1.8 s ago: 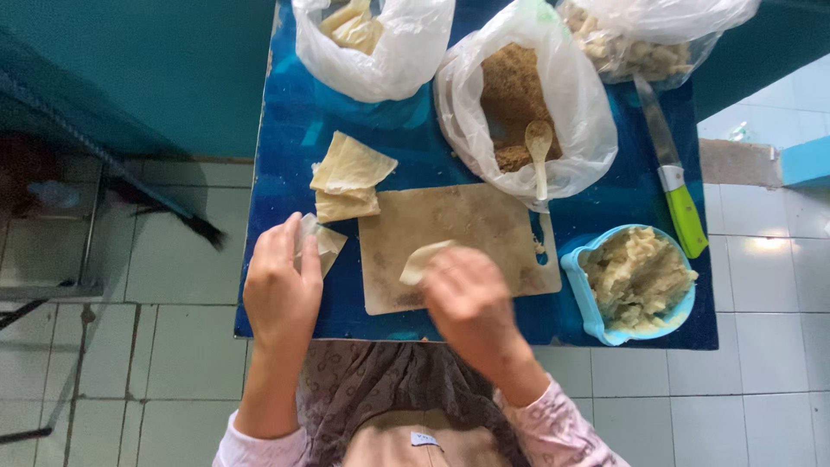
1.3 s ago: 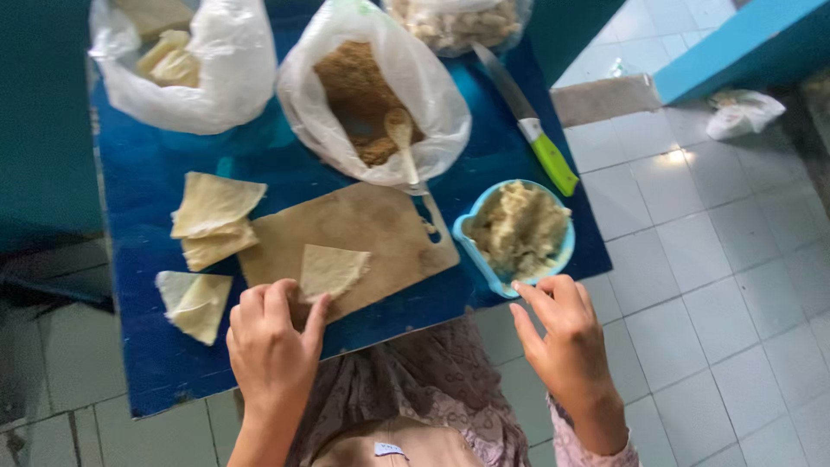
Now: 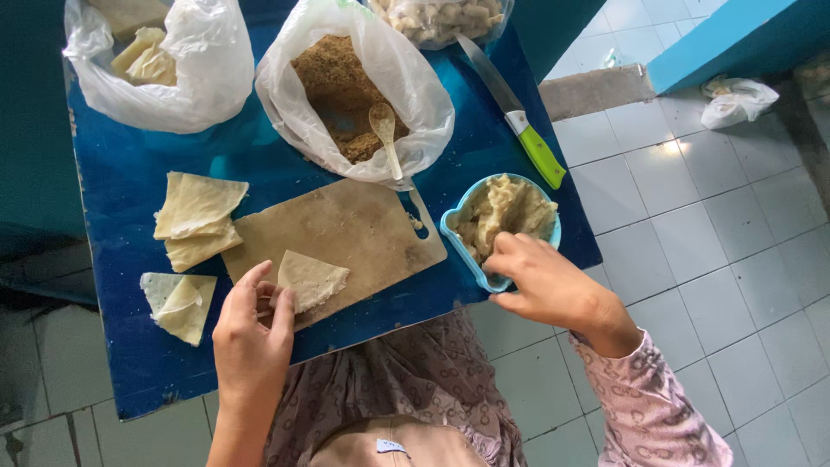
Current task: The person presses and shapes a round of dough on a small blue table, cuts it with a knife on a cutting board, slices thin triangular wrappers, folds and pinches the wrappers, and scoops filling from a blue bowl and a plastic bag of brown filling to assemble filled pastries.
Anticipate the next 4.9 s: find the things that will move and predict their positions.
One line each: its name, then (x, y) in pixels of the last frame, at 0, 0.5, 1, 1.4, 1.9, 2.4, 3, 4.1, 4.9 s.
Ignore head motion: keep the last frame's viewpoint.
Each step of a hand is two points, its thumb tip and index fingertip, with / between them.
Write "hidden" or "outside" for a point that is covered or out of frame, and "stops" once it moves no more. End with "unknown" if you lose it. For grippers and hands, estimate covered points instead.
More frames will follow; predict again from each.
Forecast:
thin triangular pastry wrapper: (309, 280) (309, 280) (309, 280) (309, 280) (309, 280) (309, 280) (309, 280) (309, 280) (318, 265)
small white plastic spoon: (386, 135) (386, 135) (386, 135) (386, 135) (386, 135) (381, 125) (382, 108) (319, 278) (358, 116)
left hand: (287, 295)/(267, 266) (290, 291)/(268, 261) (284, 278)/(262, 250) (285, 278)/(271, 263) (289, 281)/(279, 283) (291, 288)/(277, 279) (288, 291)/(274, 273) (292, 280)/(267, 253) (305, 284)/(296, 274)
right hand: (501, 294)/(493, 277) (487, 298)/(489, 266) (363, 264)/(303, 244) (352, 254)/(297, 234) (373, 201)/(354, 174) (403, 128)/(403, 127) (408, 102)/(407, 112) (366, 300)/(350, 292) (362, 227)/(346, 174)

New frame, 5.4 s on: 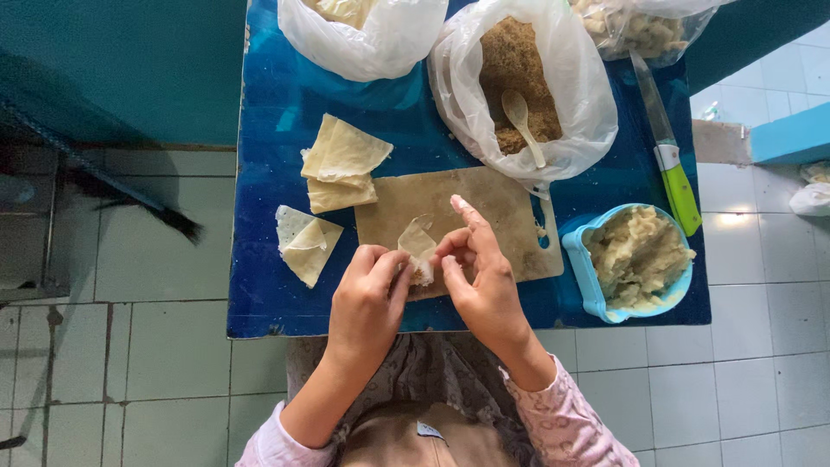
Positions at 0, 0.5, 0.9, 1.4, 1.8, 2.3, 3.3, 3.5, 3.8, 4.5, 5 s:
left hand: (408, 269)/(403, 257) (408, 282)/(413, 262) (407, 292)/(413, 264) (411, 282)/(407, 267) (406, 275)/(406, 264) (402, 265)/(399, 258) (406, 278)/(408, 264) (413, 270)/(409, 261) (412, 273)/(412, 258) (406, 261)/(404, 249) (393, 269)/(402, 249)
right hand: (444, 262)/(456, 200) (441, 271)/(440, 213) (432, 269)/(457, 211) (421, 285)/(420, 248) (423, 266)/(439, 198) (424, 283)/(413, 230) (431, 260)/(427, 219) (436, 277)/(431, 247) (427, 266)/(425, 233) (421, 265)/(417, 235) (423, 262)/(417, 235)

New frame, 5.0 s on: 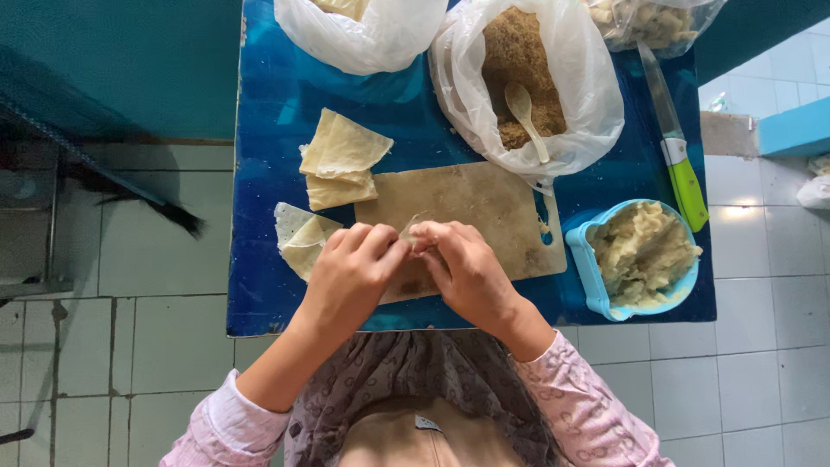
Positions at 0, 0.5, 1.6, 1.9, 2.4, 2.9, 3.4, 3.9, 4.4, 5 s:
thin triangular pastry wrapper: (409, 236) (407, 238) (415, 229) (421, 224) (405, 205) hidden hidden hidden hidden hidden
thin triangular pastry wrapper: (305, 243) (305, 243) (305, 243) (305, 243) (305, 243) (305, 243) (294, 249) (418, 201) (405, 257) (426, 241)
left hand: (394, 265)/(403, 245) (391, 270)/(401, 244) (389, 274)/(406, 228) (396, 260)/(407, 211) (325, 241)/(300, 189) (270, 240)/(260, 207) (255, 236)/(236, 205) (306, 223)/(292, 188) (382, 248)/(384, 243) (407, 244)/(412, 223)
right hand: (424, 257)/(418, 230) (423, 257)/(417, 229) (433, 246)/(424, 213) (440, 244)/(433, 208) (419, 201)/(419, 158) outside (301, 231)/(257, 175) (439, 190)/(460, 135) (440, 268)/(465, 212) (447, 238)/(460, 159)

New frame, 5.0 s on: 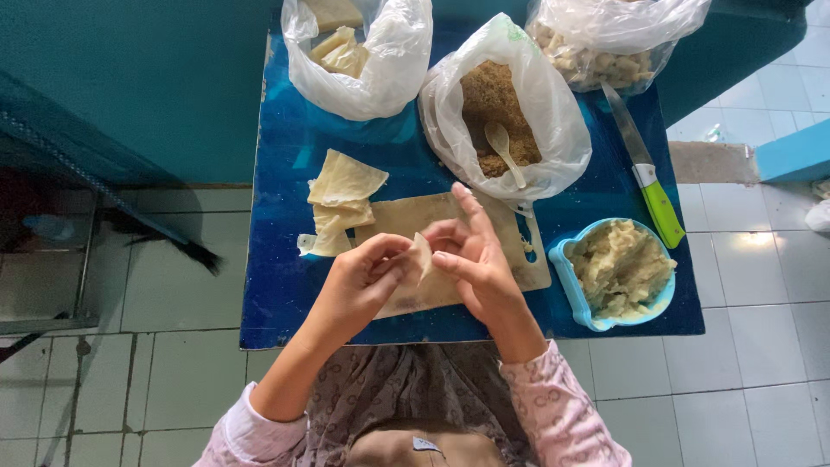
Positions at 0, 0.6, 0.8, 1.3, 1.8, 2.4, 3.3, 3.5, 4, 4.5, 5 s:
thin triangular pastry wrapper: (416, 258) (414, 221) (401, 217) stops
thin triangular pastry wrapper: hidden hidden hidden hidden hidden (411, 220) (416, 260) (414, 251) (418, 235) stops
thin triangular pastry wrapper: hidden hidden hidden hidden hidden (361, 232) (346, 230) (346, 230) (346, 230) (346, 230) (340, 233)
left hand: (405, 268)/(410, 248) (404, 226)/(404, 207) (360, 217)/(359, 208) (323, 202)/(319, 196) (371, 207)/(373, 183) (333, 228)/(354, 204) (388, 258)/(388, 226) (402, 253)/(404, 244) (402, 241)/(397, 216) (346, 230)/(340, 224) (332, 229)/(325, 221)
right hand: (440, 260)/(452, 191) (437, 225)/(463, 171) (446, 219)/(471, 163) (342, 178)/(346, 108) (388, 197)/(412, 131) (438, 202)/(458, 157) (434, 256)/(448, 203) (432, 248)/(453, 190) (432, 239)/(454, 177) (439, 239)/(449, 184) (375, 222)/(374, 154)

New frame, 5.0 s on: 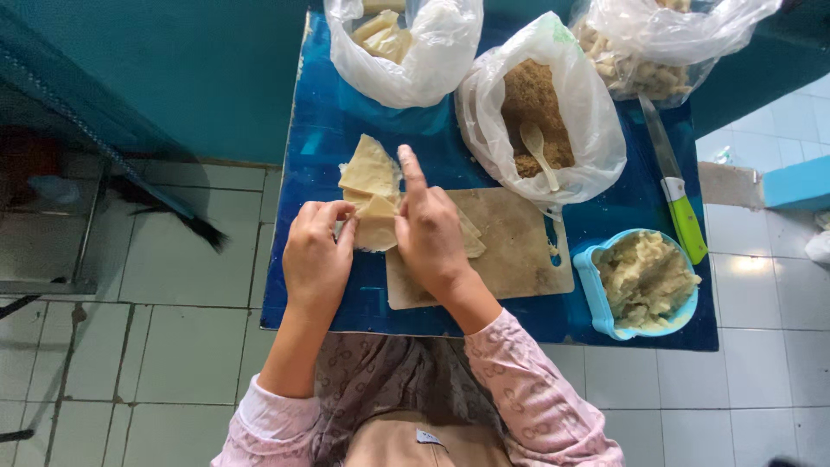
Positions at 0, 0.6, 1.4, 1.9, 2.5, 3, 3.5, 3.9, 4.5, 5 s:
thin triangular pastry wrapper: (373, 224) (401, 229) (401, 253) (407, 250) (407, 274) (378, 264) (421, 278) (443, 272) (450, 270) (443, 254)
thin triangular pastry wrapper: hidden hidden hidden hidden (422, 267) (535, 241) (527, 235) stops
left hand: (354, 219)/(349, 210) (376, 239)/(385, 220) (384, 257)/(385, 249) (399, 278)/(403, 268) (380, 275)/(386, 273) (359, 252)/(353, 237) (413, 275)/(399, 265) (424, 253)/(417, 235) (434, 266)/(433, 271) (430, 247)/(416, 231)
right hand: (398, 216)/(407, 148) (404, 252)/(431, 183) (410, 282)/(429, 221) (409, 280)/(438, 218) (435, 261)/(462, 201) (524, 238)/(547, 212) (448, 290)/(464, 237) (461, 255)/(487, 202) (470, 252)/(490, 200) (454, 247)/(486, 192)

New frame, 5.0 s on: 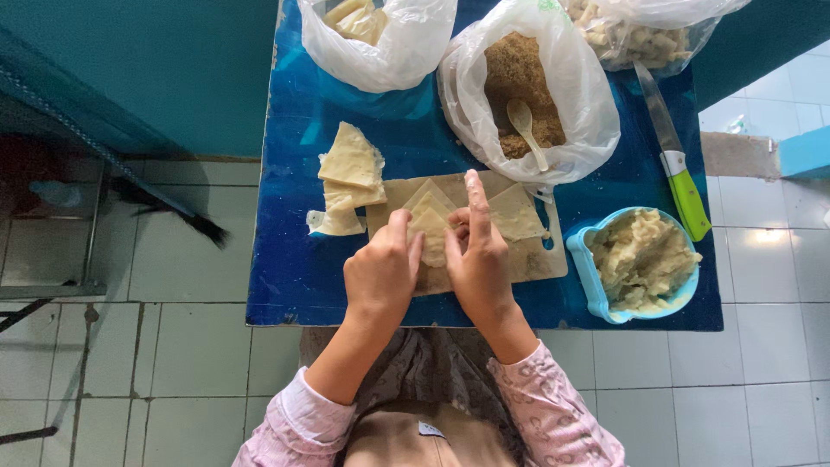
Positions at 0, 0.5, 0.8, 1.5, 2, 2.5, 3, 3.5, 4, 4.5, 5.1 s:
thin triangular wrapper with white lacy edge: (336, 222) (340, 220) (371, 238) (422, 270) (425, 280) (431, 258) (435, 267) stops
left hand: (421, 233)/(407, 217) (339, 231)/(321, 220) (351, 228)/(354, 226) (432, 297)/(420, 239) (421, 278)/(422, 249) (410, 253)/(409, 227) (406, 266)/(405, 244) (578, 326)/(556, 317) (563, 329)/(545, 317) (547, 332)/(532, 324) (436, 285)/(425, 246)
right hand: (446, 231)/(475, 173) (462, 221)/(484, 169) (408, 241)/(423, 183) (443, 255)/(458, 194) (447, 275)/(473, 214) (450, 250)/(477, 198) (576, 312)/(597, 279) (594, 334)/(593, 320) (568, 333)/(575, 323) (574, 313)/(566, 285) (479, 254)/(437, 221)

